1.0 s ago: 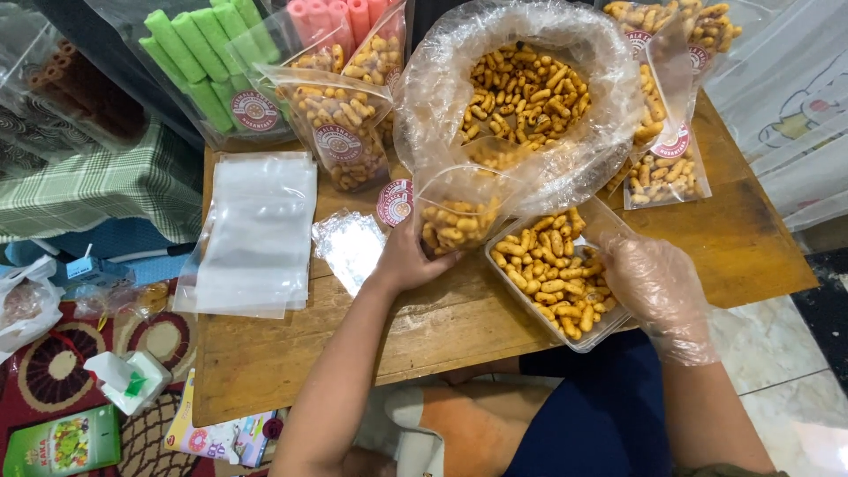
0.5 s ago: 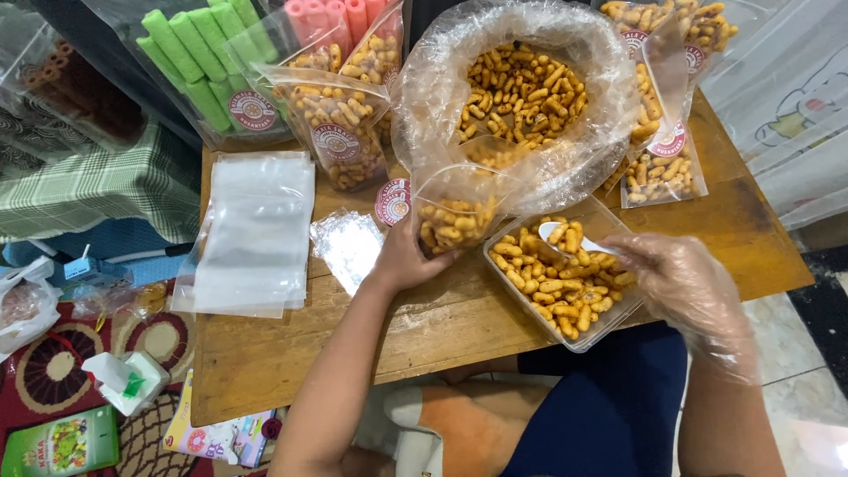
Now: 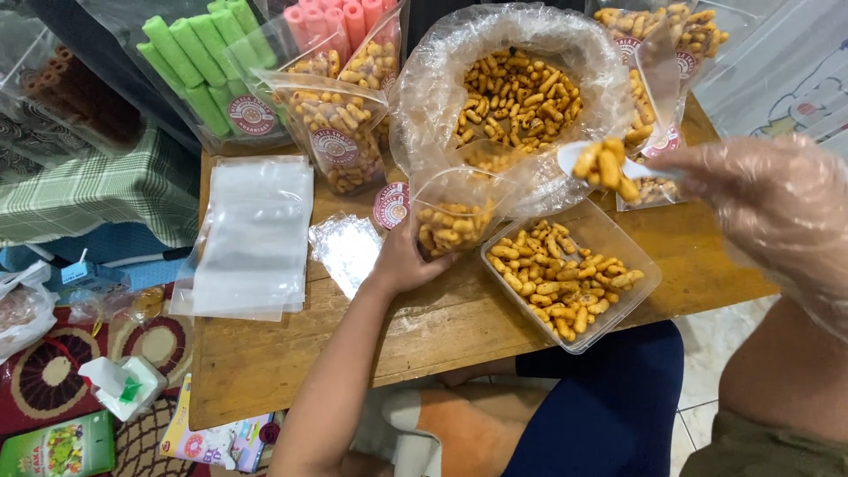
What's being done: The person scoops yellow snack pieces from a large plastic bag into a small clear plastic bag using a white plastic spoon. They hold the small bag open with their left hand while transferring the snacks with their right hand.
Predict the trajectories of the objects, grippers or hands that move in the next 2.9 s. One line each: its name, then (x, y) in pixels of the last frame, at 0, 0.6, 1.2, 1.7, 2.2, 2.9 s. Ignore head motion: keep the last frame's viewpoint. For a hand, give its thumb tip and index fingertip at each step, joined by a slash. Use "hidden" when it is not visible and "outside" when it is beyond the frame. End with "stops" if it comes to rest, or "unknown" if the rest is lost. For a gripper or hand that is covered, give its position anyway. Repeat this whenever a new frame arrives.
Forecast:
white plastic spoon: (620, 166) (500, 119) (565, 106) (605, 289) (566, 286) (585, 272)
right hand: (695, 166)/(652, 157) (551, 131)/(529, 116) (612, 122)/(600, 121) (654, 282)/(642, 272) (580, 343)/(571, 283) (609, 285)/(591, 267)

